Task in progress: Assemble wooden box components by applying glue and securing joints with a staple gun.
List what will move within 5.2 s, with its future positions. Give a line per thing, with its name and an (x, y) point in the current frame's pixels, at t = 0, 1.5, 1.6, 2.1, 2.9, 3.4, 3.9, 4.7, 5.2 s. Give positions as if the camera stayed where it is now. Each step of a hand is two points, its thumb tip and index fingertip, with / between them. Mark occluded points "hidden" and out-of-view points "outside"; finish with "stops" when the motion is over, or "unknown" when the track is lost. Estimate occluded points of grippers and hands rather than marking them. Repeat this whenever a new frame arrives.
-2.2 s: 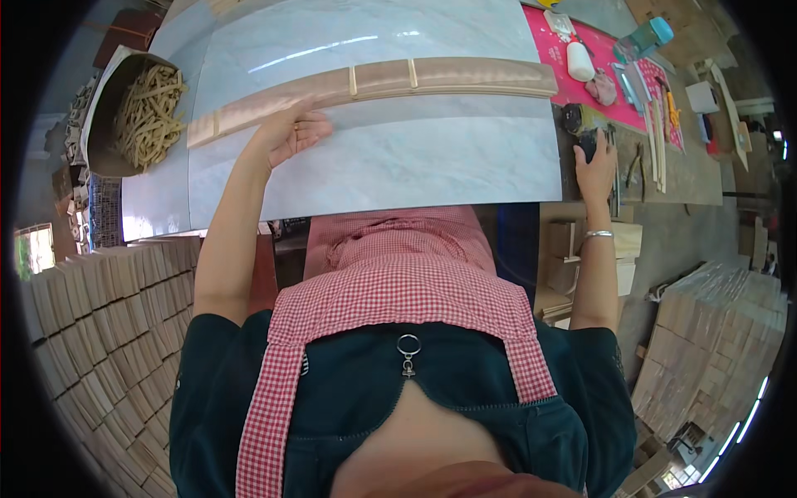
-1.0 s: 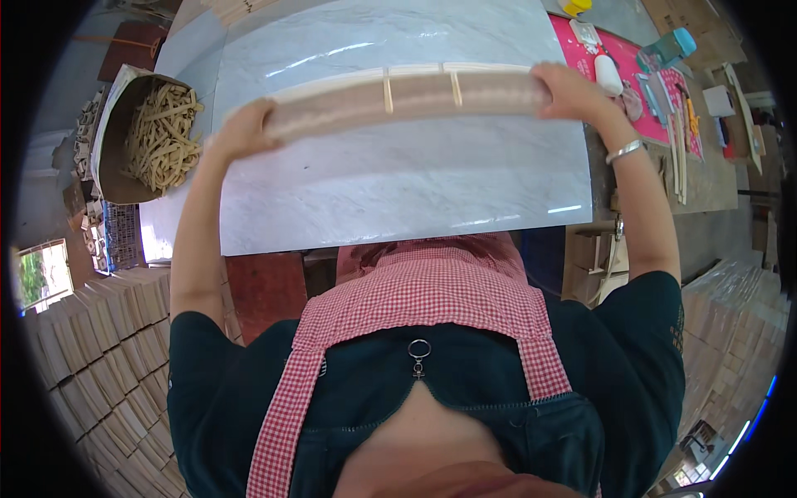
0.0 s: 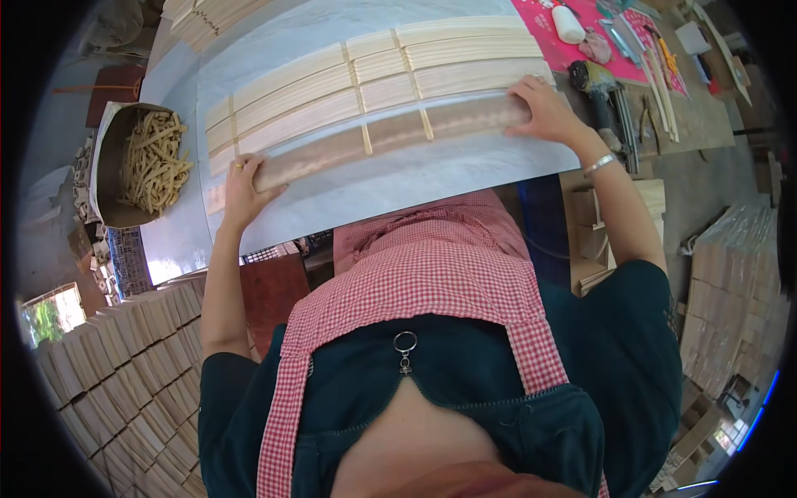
brownish grooved wooden slat: (371, 138) (392, 190) (389, 199) (327, 12) hidden hidden hidden hidden hidden
pinkish-grey grooved wooden slat: (362, 101) (362, 101) (362, 101) (362, 101) (362, 101) (362, 101) (362, 101) (362, 85) (359, 85)
left hand: (280, 187)/(266, 157) (287, 230)/(270, 203) (284, 240)/(269, 210) (224, 80)/(213, 59) (339, 173)/(328, 129) (338, 164)/(319, 123) (338, 164)/(319, 125) (228, 125)/(212, 128) (227, 127)/(212, 135)
right hand: (515, 129)/(513, 98) (541, 188)/(536, 148) (542, 191)/(539, 156) outside (562, 136)/(571, 121) (555, 109)/(563, 98) (564, 110)/(569, 93) (546, 61)/(550, 56) (537, 59)/(541, 58)

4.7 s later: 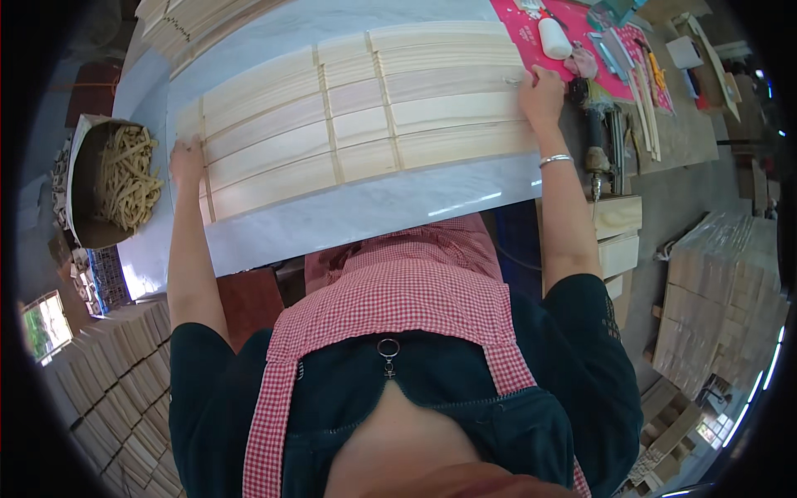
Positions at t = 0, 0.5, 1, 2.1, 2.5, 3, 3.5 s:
white glue bottle with red nozzle: (553, 37) (553, 37) (553, 37) (553, 37) (553, 37) (551, 37) (562, 58)
pneumatic staple gun: (594, 127) (594, 127) (594, 127) (595, 118) (611, 116) stops
left hand: (196, 138)/(181, 140) (196, 140)/(181, 148) (196, 118)/(185, 124) (245, 102)/(228, 87) (408, 76)/(389, 40) (413, 80)/(390, 46) unknown
right hand: (527, 74)/(532, 69) (517, 72)/(522, 70) (506, 45)/(515, 47) (582, 129)/(601, 117) (596, 100)/(612, 95) (541, 40)/(562, 36) (570, 52)/(575, 61)

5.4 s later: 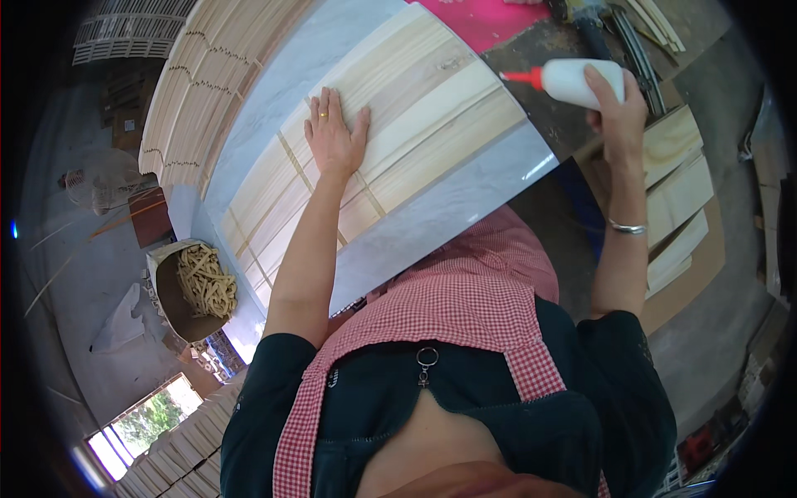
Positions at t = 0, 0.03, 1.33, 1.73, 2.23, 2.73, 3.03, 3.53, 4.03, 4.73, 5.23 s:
white glue bottle with red nozzle: (578, 82) (569, 70) (555, 65) (559, 68) (590, 112) (402, 108) (345, 83) (377, 126) (418, 197) (304, 116) (358, 195)
right hand: (585, 75)/(591, 80) (576, 62)/(582, 69) (560, 50)/(569, 55) (565, 55)/(575, 61) (602, 94)/(602, 99) (408, 94)/(434, 82) (339, 75)/(379, 57) (375, 115)/(410, 94) (418, 174)/(445, 157) (299, 111)/(331, 88) (360, 183)/(388, 162)

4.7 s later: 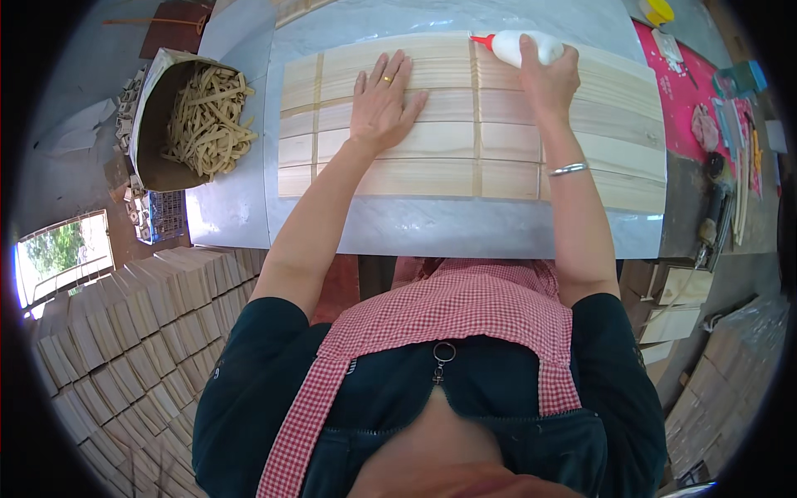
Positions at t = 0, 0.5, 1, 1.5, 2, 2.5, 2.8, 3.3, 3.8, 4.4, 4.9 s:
white glue bottle with red nozzle: (523, 49) (534, 188) (528, 233) (426, 173) (295, 68) (286, 135) (287, 187) (317, 228) (702, 152) (718, 114) (718, 120)
left hand: (424, 96)/(404, 61) (433, 120)/(422, 73) (447, 187)/(439, 121) (412, 151)/(398, 104) (314, 96)/(309, 74) (309, 122)/(306, 98) (311, 139)/(305, 112) (310, 133)/(309, 110) (298, 141)/(292, 118) (483, 211)/(488, 153) (507, 199)/(514, 149)
right hand: (523, 40)/(551, 50) (543, 155)/(563, 155) (547, 196)/(567, 189) (501, 130)/(518, 123) (354, 44)/(390, 38) (353, 96)/(387, 82) (351, 138)/(382, 118) (359, 185)/(382, 160) (668, 130)/(686, 143) (662, 74)/(664, 56) (644, 86)/(635, 58)

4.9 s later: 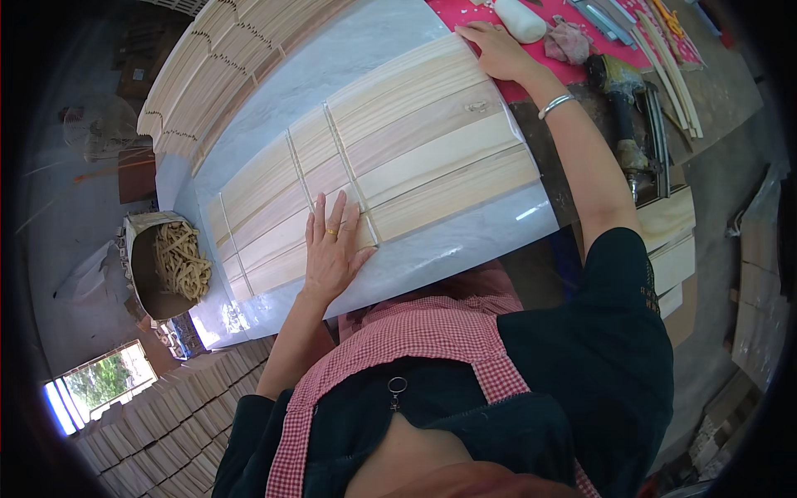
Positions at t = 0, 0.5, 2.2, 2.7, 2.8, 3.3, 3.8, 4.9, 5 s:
pale grooved wooden slat: (290, 138) (290, 138) (290, 138) (290, 138) (290, 138) (290, 138) (290, 138) (288, 126) (288, 116)
striped-grain grooved wooden slat: (299, 163) (299, 163) (299, 163) (299, 163) (299, 163) (299, 163) (299, 163) (297, 146) (297, 134)
pinkish-grey grooved wooden slat: (308, 190) (308, 190) (308, 190) (308, 190) (308, 190) (308, 190) (308, 190) (306, 173) (306, 157)
whitish grooved wooden slat: (318, 219) (318, 219) (318, 219) (318, 219) (318, 219) (318, 219) (318, 219) (317, 202) (316, 186)
cream foldable grooved wooden slat: (349, 243) (349, 243) (349, 243) (349, 243) (349, 243) (349, 243) (349, 243) (346, 223) (346, 208)
right hand: (485, 51)/(460, 29) (522, 101)/(495, 73) (546, 147)/(520, 119) (553, 155)/(525, 133) (549, 151)/(526, 125) (562, 168)/(536, 136) (503, 76)/(484, 49) (550, 23)/(564, 16) (515, 32)/(525, 9)

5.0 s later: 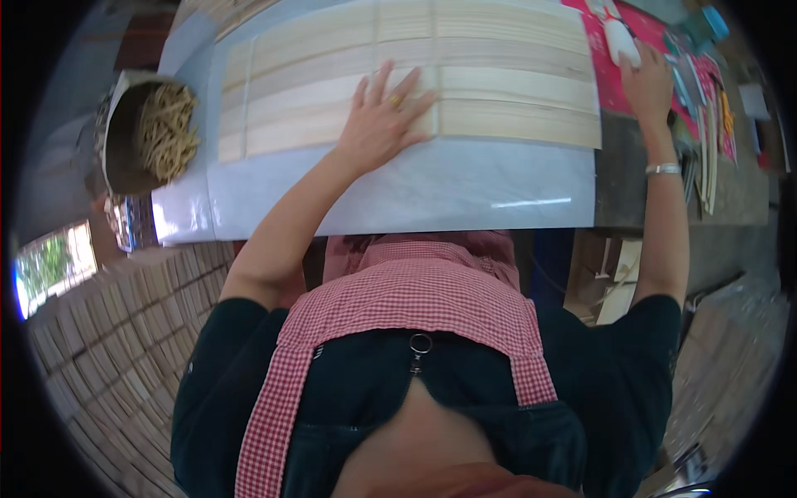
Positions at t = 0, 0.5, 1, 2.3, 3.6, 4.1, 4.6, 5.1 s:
striped-grain grooved wooden slat: (376, 29) (387, 13) (387, 13) (387, 13) (387, 13) (387, 13) hidden hidden
pinkish-grey grooved wooden slat: (376, 55) (387, 37) (387, 37) (387, 37) (387, 37) (387, 37) hidden hidden
whitish grooved wooden slat: (375, 87) (386, 64) (386, 64) (386, 64) (386, 64) (386, 64) hidden hidden
cream foldable grooved wooden slat: (398, 122) (387, 91) (388, 111) (367, 165) (361, 170) (365, 169) (346, 182) (349, 171)
tan rubber band: hidden hidden hidden hidden hidden hidden (208, 129) (247, 90)
left hand: (427, 134)/(431, 93) (345, 124)/(312, 77) (304, 133)/(279, 89) (308, 157)/(303, 140) (325, 204)/(304, 149) (340, 204)/(329, 167) (348, 203)/(319, 154) (338, 202)/(307, 151)
right hand: (621, 54)/(637, 43) (508, 125)/(516, 87) (521, 147)/(519, 112) (387, 187)/(397, 174) (316, 203)/(329, 190) (286, 197)/(269, 190) (211, 132)/(214, 126) (243, 89)/(251, 92)

